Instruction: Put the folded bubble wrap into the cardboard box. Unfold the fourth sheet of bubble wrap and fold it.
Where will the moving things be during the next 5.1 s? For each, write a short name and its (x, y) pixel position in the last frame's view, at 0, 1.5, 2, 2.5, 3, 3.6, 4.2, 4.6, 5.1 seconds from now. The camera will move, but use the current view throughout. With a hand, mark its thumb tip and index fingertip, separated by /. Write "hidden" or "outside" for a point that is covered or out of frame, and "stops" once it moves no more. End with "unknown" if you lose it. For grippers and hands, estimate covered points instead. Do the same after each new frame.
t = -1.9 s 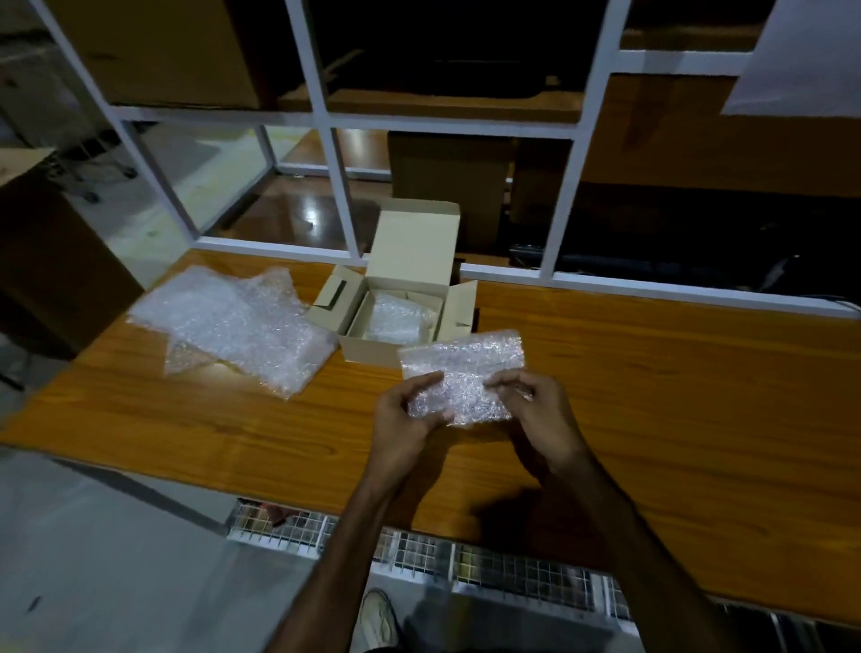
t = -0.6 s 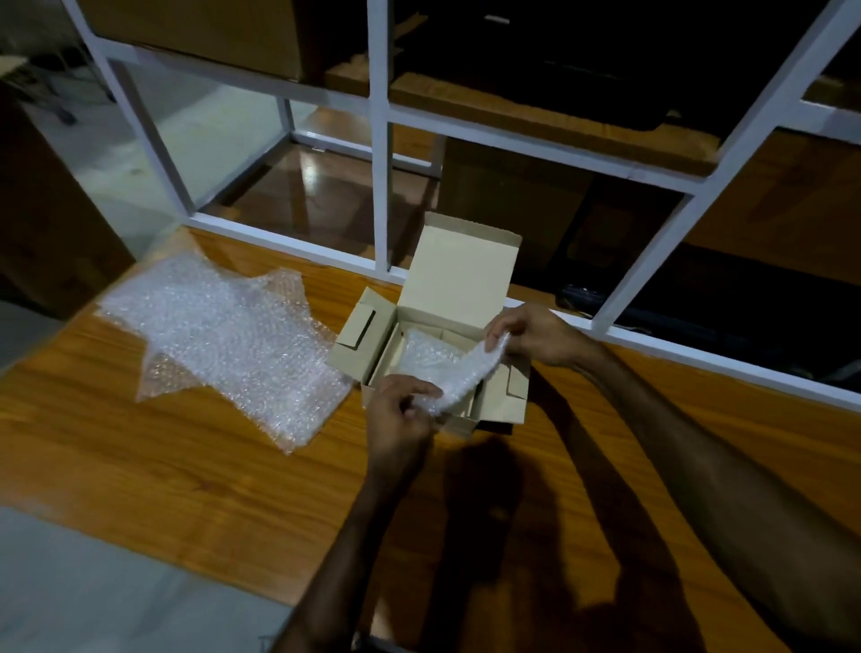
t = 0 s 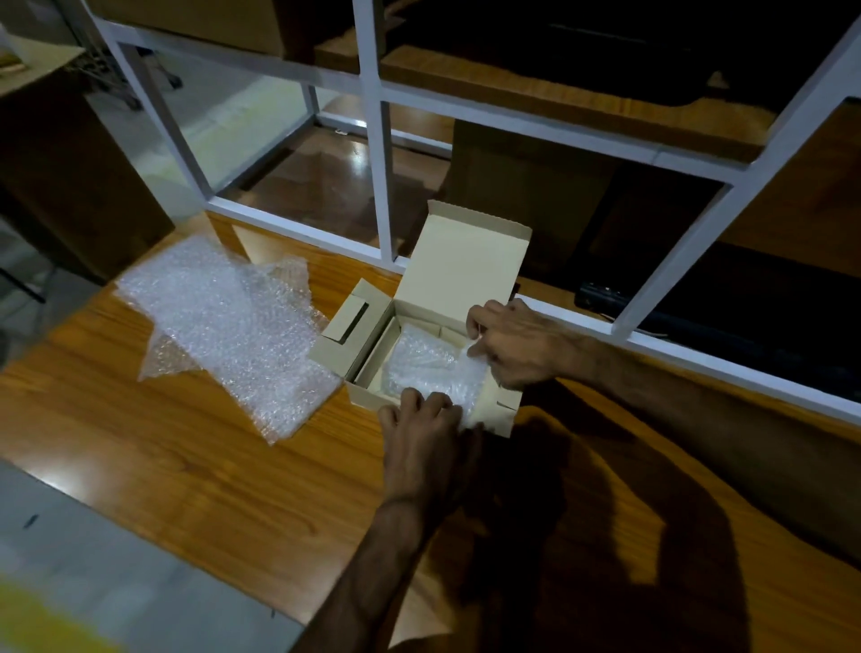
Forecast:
left hand: (479, 425)/(460, 427) (425, 389)/(391, 384) (449, 397)/(408, 372) (451, 402)/(410, 372) (452, 417)/(405, 370) (452, 414)/(405, 374) (425, 416)/(401, 371) (287, 442)/(285, 428) (260, 410)/(263, 417)
right hand: (501, 361)/(483, 365) (493, 381)/(476, 386) (481, 397)/(456, 388) (483, 381)/(466, 364) (441, 344)/(410, 328) (439, 349)/(417, 327) (443, 344)/(425, 322) (374, 400)/(357, 387) (307, 434)/(297, 420)

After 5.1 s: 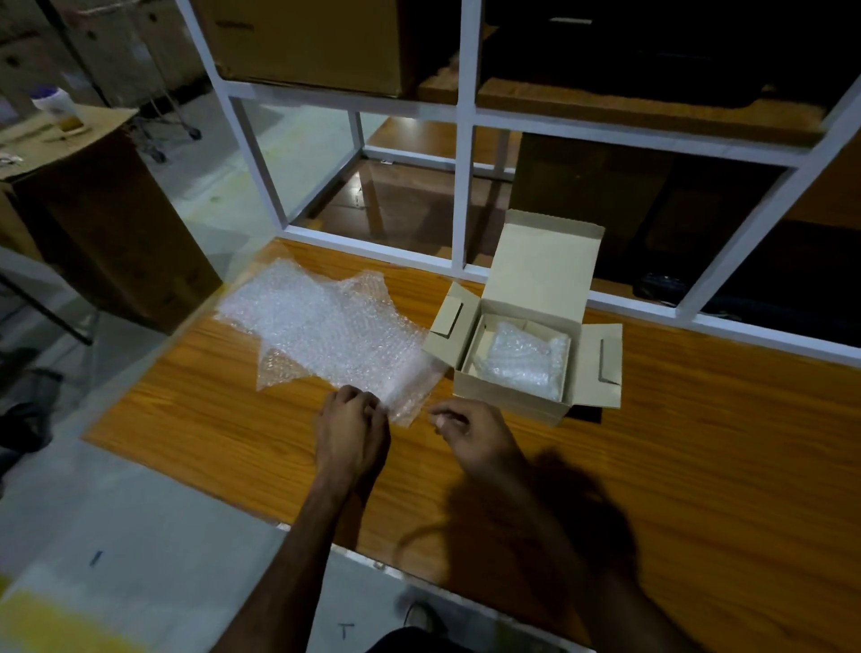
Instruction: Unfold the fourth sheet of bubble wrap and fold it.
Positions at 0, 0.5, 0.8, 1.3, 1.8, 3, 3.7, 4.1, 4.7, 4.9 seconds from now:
bubble wrap sheet: (330, 334) (321, 334) (327, 338) (417, 400) (590, 524) (613, 534) (631, 542) (677, 562) (732, 576) (739, 579)
left hand: (380, 403)/(379, 411) (367, 418)/(369, 411) (362, 420)/(363, 383) (382, 429)/(376, 389) (447, 539)/(455, 498) (533, 509)/(484, 448) (479, 541)/(461, 556) (662, 551)/(656, 542) outside/(853, 630) (747, 593)/(725, 547)
right hand: (438, 416)/(424, 406) (377, 348)/(395, 358) (400, 384)/(391, 380) (531, 445)/(520, 472) (783, 583)/(786, 616) (768, 564)/(793, 526) (841, 644)/(844, 619) (827, 638)/(835, 616) outside/(848, 630) outside

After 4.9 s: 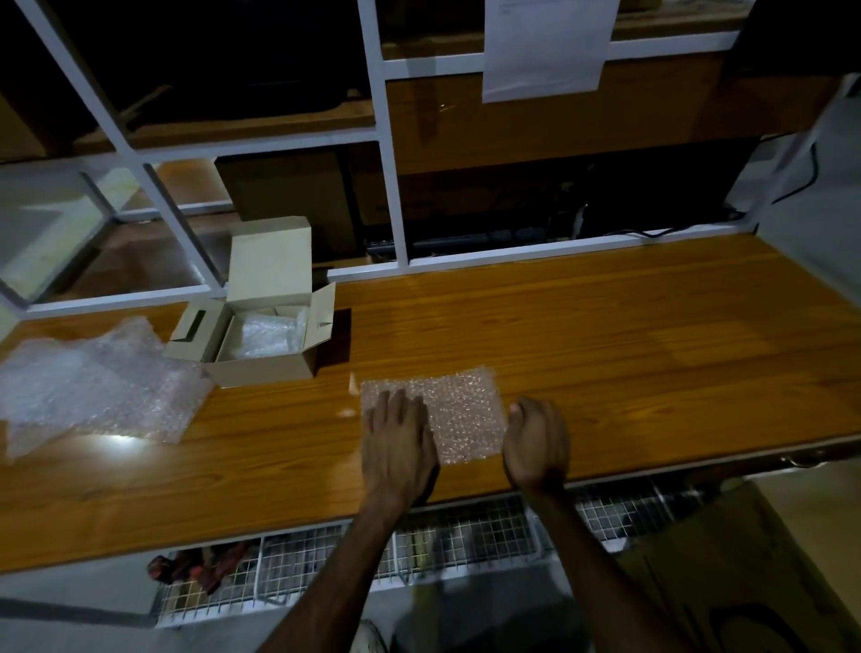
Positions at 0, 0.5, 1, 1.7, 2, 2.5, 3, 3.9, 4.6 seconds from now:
bubble wrap sheet: (433, 417) (429, 420) (424, 422) (450, 416) (451, 417) (458, 420) (413, 413) (292, 381) (239, 371)
left hand: (428, 421)/(418, 400) (413, 433)/(392, 399) (376, 443)/(357, 453) (446, 405)/(438, 389) (473, 440)/(477, 416) (444, 441)/(425, 440) (389, 417)/(386, 397) (258, 396)/(235, 361) (182, 378)/(200, 356)
right hand: (520, 411)/(513, 416) (452, 415)/(456, 384) (492, 409)/(501, 397) (476, 420)/(497, 445) (509, 418)/(510, 439) (492, 426)/(500, 439) (425, 387)/(455, 329) (318, 371)/(332, 324) (286, 354)/(260, 360)

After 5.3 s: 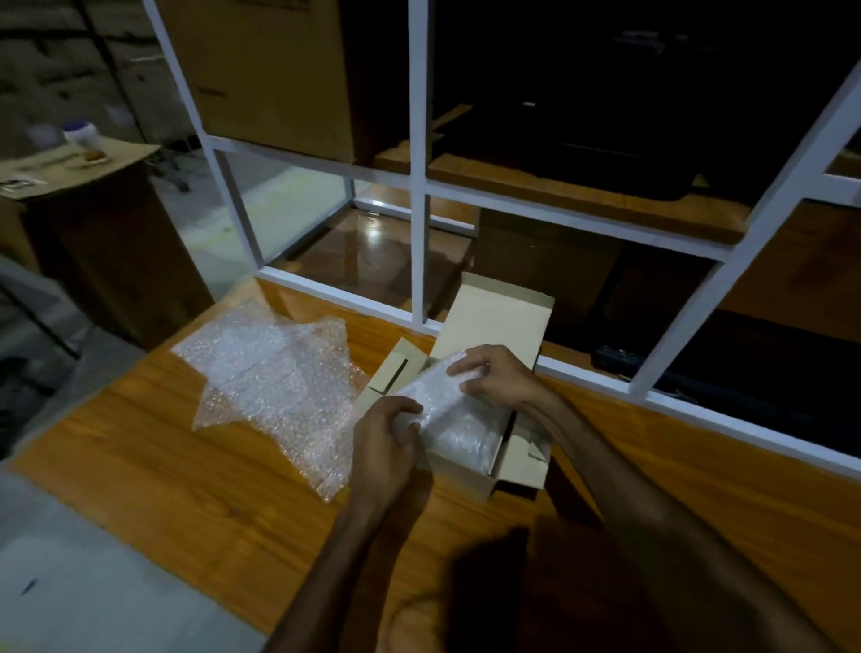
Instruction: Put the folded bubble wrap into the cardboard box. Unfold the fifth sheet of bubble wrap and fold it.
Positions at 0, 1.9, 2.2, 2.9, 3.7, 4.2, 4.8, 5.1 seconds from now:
bubble wrap sheet: (433, 392) hidden (421, 409) stops
bubble wrap sheet: (280, 390) (280, 390) (280, 390) (280, 390) (275, 382) (256, 405) (307, 448) (372, 532)

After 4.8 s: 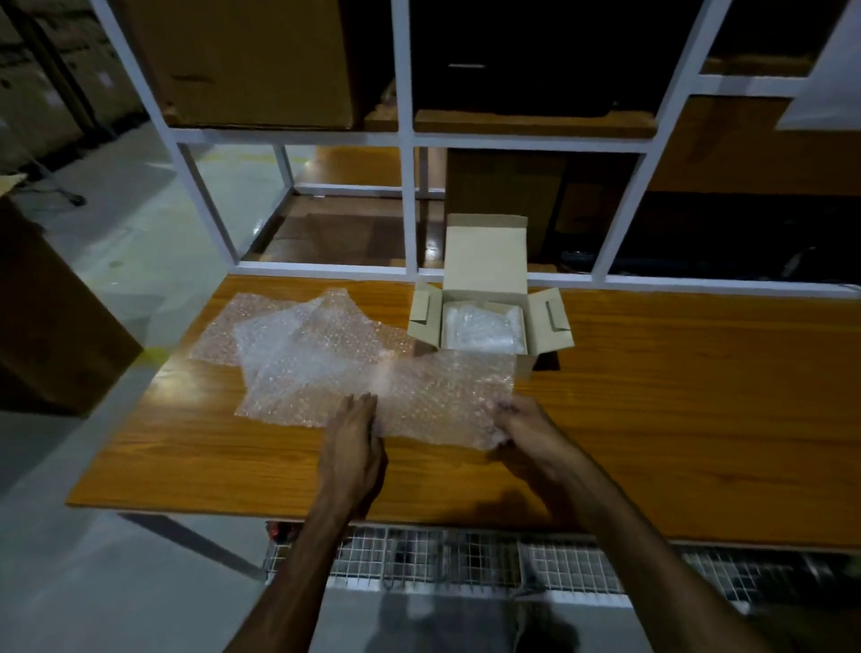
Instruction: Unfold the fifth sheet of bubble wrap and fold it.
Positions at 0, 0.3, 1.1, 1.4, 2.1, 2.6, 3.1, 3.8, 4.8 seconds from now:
bubble wrap sheet: (381, 380) (461, 421) (556, 457) (560, 459) (554, 459) (556, 458) (575, 460) (631, 454) (623, 454)
left hand: (367, 431)/(377, 409) (395, 446)/(392, 440) (517, 477)/(494, 485) (567, 463)/(537, 436) (470, 458)/(427, 440) (438, 485)/(430, 527) (503, 423)/(500, 413) (645, 455)/(644, 436) (612, 474)/(564, 432)
right hand: (484, 400)/(474, 414) (596, 443)/(599, 457) (685, 451)/(697, 432) (581, 455)/(580, 419) (656, 445)/(658, 414) (678, 469)/(694, 442) (665, 466)/(696, 438) (710, 455)/(704, 440) (676, 449)/(678, 413)

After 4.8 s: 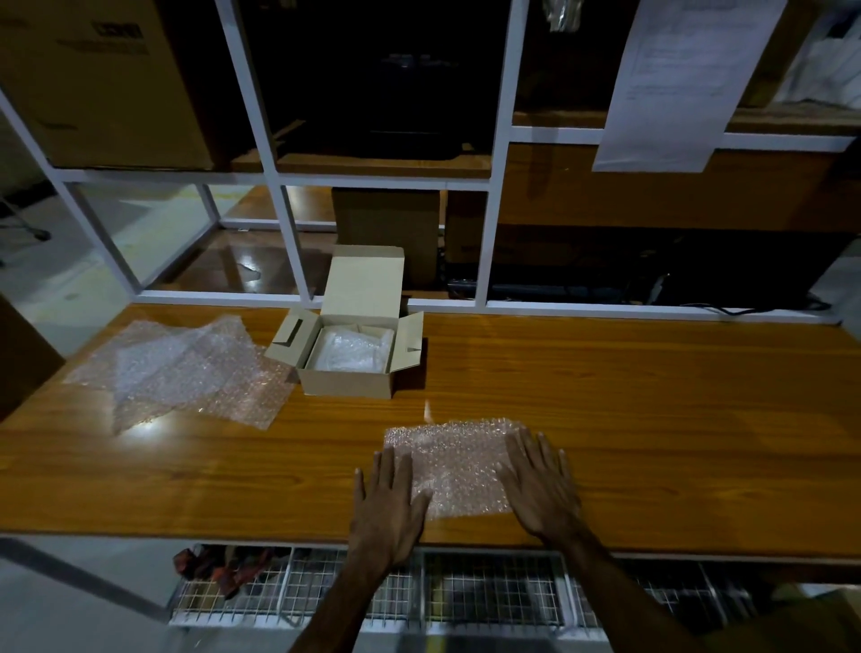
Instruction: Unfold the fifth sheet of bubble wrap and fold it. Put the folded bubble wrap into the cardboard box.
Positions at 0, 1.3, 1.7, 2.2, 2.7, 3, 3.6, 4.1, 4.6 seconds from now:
bubble wrap sheet: (457, 467) (486, 466) (476, 463) (489, 464) (464, 440) (439, 426) (390, 412) (350, 393) (326, 371)
left hand: (430, 484)/(404, 448) (474, 471)/(487, 464) (472, 488)/(463, 460) (462, 492)/(456, 481) (434, 438)/(420, 425) (417, 442)/(383, 400) (380, 441)/(374, 403) (326, 395)/(317, 386) (288, 369)/(294, 364)
right hand: (503, 462)/(516, 428) (526, 470)/(532, 450) (484, 462)/(495, 428) (480, 473)/(495, 411) (487, 437)/(495, 413) (468, 416)/(482, 392) (409, 423)/(406, 387) (369, 393)/(377, 382) (359, 371)/(361, 362)

